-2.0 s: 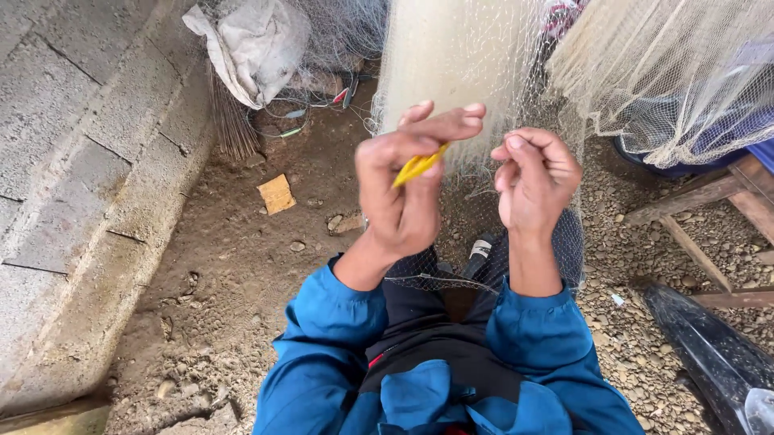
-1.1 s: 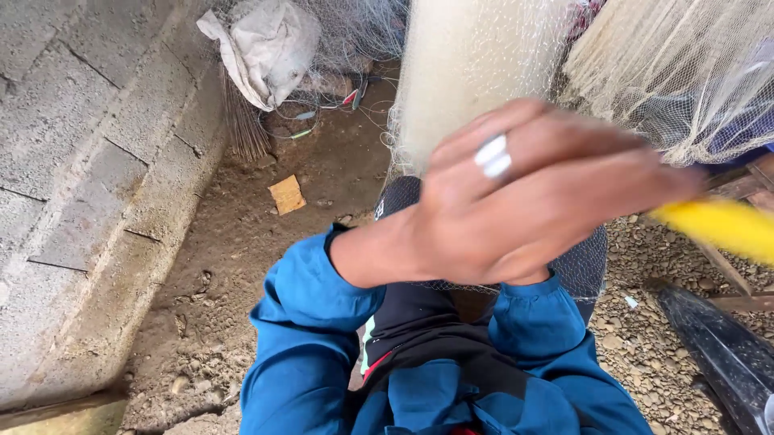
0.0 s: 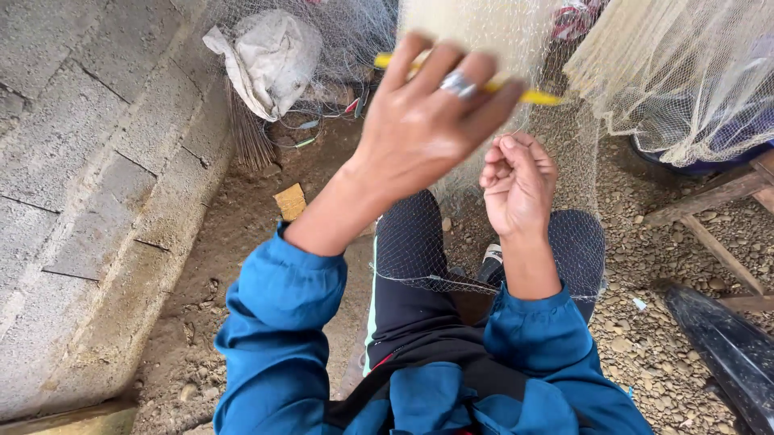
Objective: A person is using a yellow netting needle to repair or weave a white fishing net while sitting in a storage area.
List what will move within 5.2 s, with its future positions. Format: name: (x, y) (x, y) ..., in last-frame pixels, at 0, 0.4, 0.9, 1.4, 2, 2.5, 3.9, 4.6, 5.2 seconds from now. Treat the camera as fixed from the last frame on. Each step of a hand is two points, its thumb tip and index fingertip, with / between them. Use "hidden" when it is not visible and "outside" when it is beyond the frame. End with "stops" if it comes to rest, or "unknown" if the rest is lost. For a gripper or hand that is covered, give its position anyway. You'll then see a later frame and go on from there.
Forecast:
yellow netting needle: (469, 80) (420, 137) (438, 141) (499, 147) (439, 296) (463, 300) (356, 241) (484, 146) (505, 145)
white fishing net: (490, 121) (465, 110) (467, 106) (476, 98) (467, 109) (460, 111) (453, 112) (470, 106) (466, 104)
left hand: (517, 78)/(523, 77) (435, 131)/(447, 134) (439, 142)/(464, 134) (505, 157)/(517, 139) (423, 296)/(455, 292) (456, 301)/(477, 296) (370, 229)/(369, 225) (465, 154)/(482, 134) (500, 150)/(519, 132)
right hand: (502, 141)/(503, 142) (503, 146)/(499, 142) (505, 147)/(500, 144) (496, 158)/(492, 153) (496, 153)/(492, 151) (496, 154)/(492, 154) (512, 111)/(529, 103) (601, 128)/(604, 138) (606, 131)/(607, 139)

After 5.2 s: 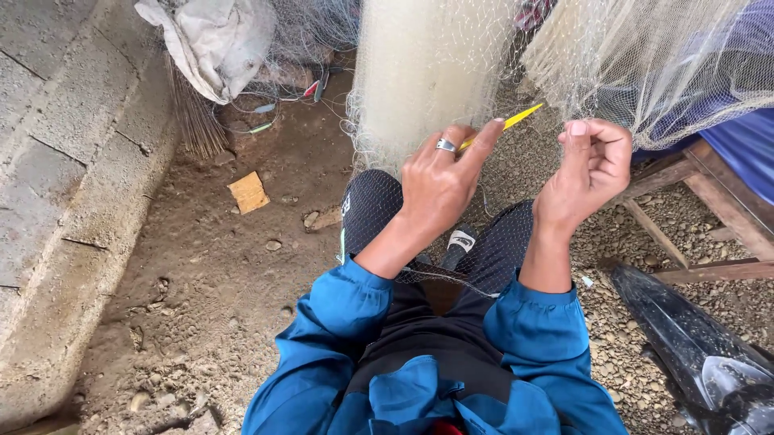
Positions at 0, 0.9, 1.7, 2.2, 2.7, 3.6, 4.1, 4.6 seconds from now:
yellow netting needle: (481, 134) (443, 195) (369, 222) (361, 264) (334, 291) (247, 333) (329, 318) (358, 308)
white fishing net: (441, 91) (434, 97) (412, 96) (408, 96) (403, 97) (405, 95) (411, 97) (411, 99)
left hand: (476, 140)/(496, 121) (438, 200)/(442, 170) (366, 238)/(358, 203) (360, 271)/(355, 237) (337, 291)/(343, 266) (263, 322)/(252, 328) (324, 291)/(334, 286) (344, 299)/(364, 278)
right hand: (581, 122)/(580, 130) (562, 111)/(587, 99) (479, 124)/(472, 109) (454, 120)/(453, 112) (458, 121)/(458, 117) (475, 124)/(473, 129) (485, 126)/(481, 126) (521, 121)/(518, 115)

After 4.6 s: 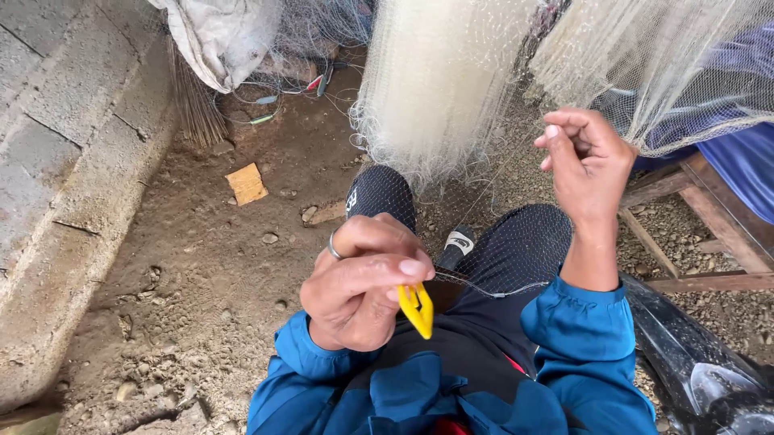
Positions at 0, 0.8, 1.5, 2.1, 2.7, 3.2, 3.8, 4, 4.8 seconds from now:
yellow netting needle: (414, 298) (674, 377) (652, 377) (617, 342) (488, 141) (490, 131) (477, 130) (447, 113) (409, 146)
white fishing net: (441, 97) (440, 99) (439, 102) (455, 102) (461, 94) (467, 91) (482, 81) (495, 88) (519, 115)
left hand: (400, 289)/(419, 269) (627, 352)/(657, 348) (608, 353)/(646, 350) (576, 329)/(611, 320) (474, 157)/(487, 130) (481, 147)/(487, 120) (478, 138)/(474, 115) (486, 122)/(442, 86) (433, 136)/(429, 147)
right hand: (551, 124)/(549, 118) (490, 119)/(486, 134) (496, 108)/(490, 137) (535, 124)/(507, 135) (537, 89)/(537, 84) (534, 73)/(531, 73) (541, 70)/(540, 69) (549, 75)/(546, 70) (606, 106)/(621, 87)

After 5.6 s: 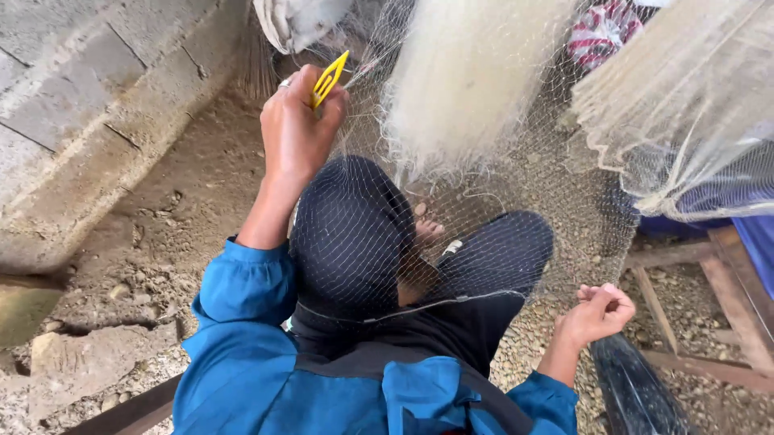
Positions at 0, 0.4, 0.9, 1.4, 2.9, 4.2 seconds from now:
yellow netting needle: (319, 93) (330, 71) (335, 63) (342, 61) (413, 232) (215, 228)
white fishing net: (466, 121) (444, 103) (450, 94) (455, 110) (407, 80) (426, 89)
left hand: (336, 90)/(317, 104) (342, 76)/(325, 77) (349, 69)/(331, 71) (371, 87)/(361, 58) (329, 200)/(356, 161) (223, 207)/(263, 207)
right hand: (609, 288)/(607, 292) (619, 338)/(618, 347) (629, 387)/(629, 379) (574, 365)/(579, 355) (418, 233)/(408, 207) (556, 132)/(557, 114)

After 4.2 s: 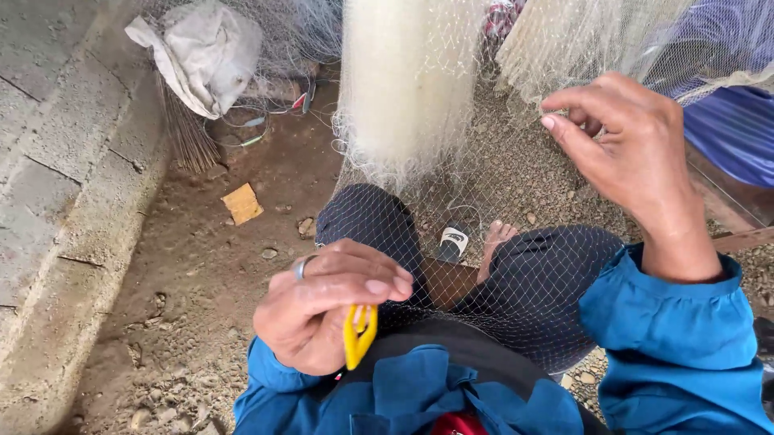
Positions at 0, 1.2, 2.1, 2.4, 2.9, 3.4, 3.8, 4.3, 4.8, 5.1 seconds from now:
yellow netting needle: (360, 324) (662, 326) (684, 364) (501, 195) (485, 154) (494, 164) (490, 151) (496, 151) (505, 141) (533, 93)
white fishing net: (423, 121) (405, 130) (427, 113) (429, 107) (440, 104) (443, 105) (445, 105) (446, 104) (447, 95) (435, 94)
left hand: (361, 303)/(387, 287) (627, 290)/(658, 291) (655, 341)/(682, 335) (495, 214)/(499, 178) (473, 175)/(484, 134) (482, 184)/(495, 144) (481, 170)/(491, 128) (486, 168)/(499, 128) (497, 153)/(509, 120) (532, 108)/(531, 65)
right hand: (552, 118)/(549, 104) (524, 243)/(510, 182) (528, 135)/(525, 125) (522, 103)/(520, 96) (511, 94)/(514, 90) (518, 91)/(519, 84) (518, 88)/(518, 82) (524, 88)/(520, 79) (528, 99)/(517, 88) (515, 102)/(515, 97)

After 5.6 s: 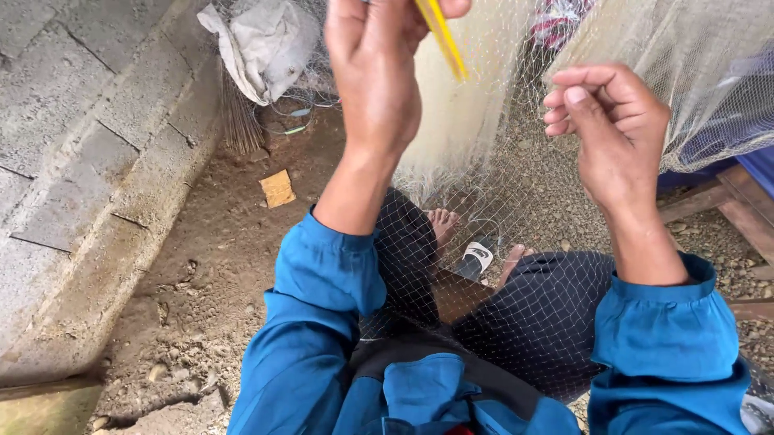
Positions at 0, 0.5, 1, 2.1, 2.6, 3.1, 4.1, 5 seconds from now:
yellow netting needle: (429, 12) (358, 18) (309, 24) (200, 153) (210, 132) (283, 5) (422, 211) (353, 222)
white fishing net: (460, 127) (445, 122) (437, 126) (417, 126) (418, 121) (425, 85) (443, 126) (399, 101)
left hand: outside outside outside (212, 153)/(210, 139) (208, 141)/(203, 127) (289, 29)/(291, 7) (417, 211)/(437, 203) (356, 228)/(377, 228)
right hand: (567, 86)/(559, 80) (552, 106)/(550, 105) (519, 130)/(530, 126) (518, 134)/(523, 134) (550, 141)/(539, 145) (540, 152)/(546, 149) (606, 335)/(609, 349) (534, 164)/(532, 153)

